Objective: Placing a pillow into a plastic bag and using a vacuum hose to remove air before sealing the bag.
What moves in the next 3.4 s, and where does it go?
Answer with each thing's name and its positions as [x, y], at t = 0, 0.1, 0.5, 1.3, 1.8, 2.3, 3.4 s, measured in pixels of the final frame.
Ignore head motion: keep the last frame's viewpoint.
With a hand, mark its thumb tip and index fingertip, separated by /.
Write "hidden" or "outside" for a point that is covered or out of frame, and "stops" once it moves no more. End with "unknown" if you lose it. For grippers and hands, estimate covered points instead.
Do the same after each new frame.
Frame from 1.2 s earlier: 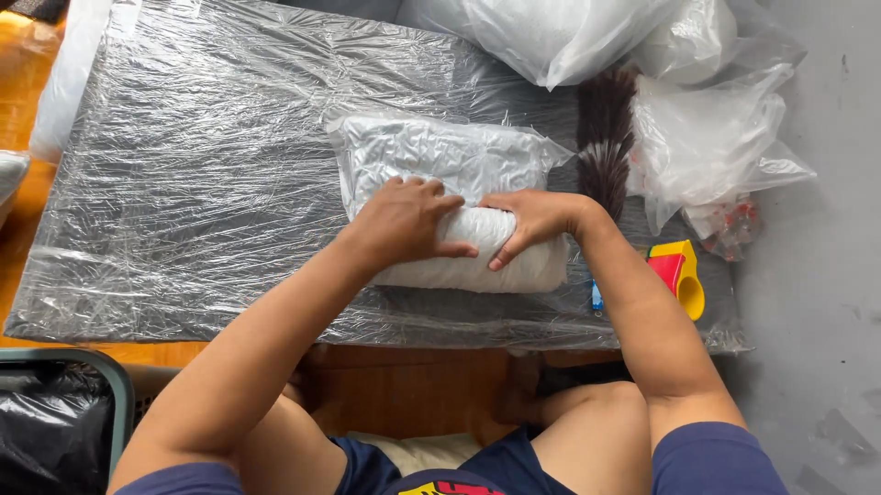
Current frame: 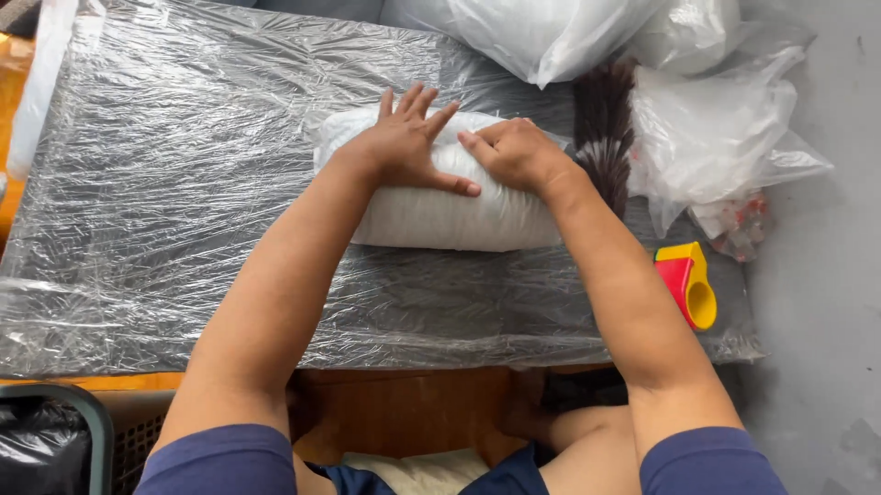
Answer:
white pillow in clear plastic bag: [449, 186] [444, 180] [451, 162] [442, 181] [457, 229] [456, 251] [474, 254]
left hand: [476, 195]/[457, 101] [479, 182]/[457, 96] [478, 122]/[436, 111] [468, 218]/[433, 155] [465, 298]/[445, 228] [444, 341]/[463, 203] [459, 288]/[476, 244]
right hand: [462, 135]/[498, 169] [463, 128]/[466, 134] [451, 89]/[476, 112] [457, 149]/[478, 151] [478, 318]/[482, 211] [487, 317]/[480, 255] [485, 329]/[513, 224]

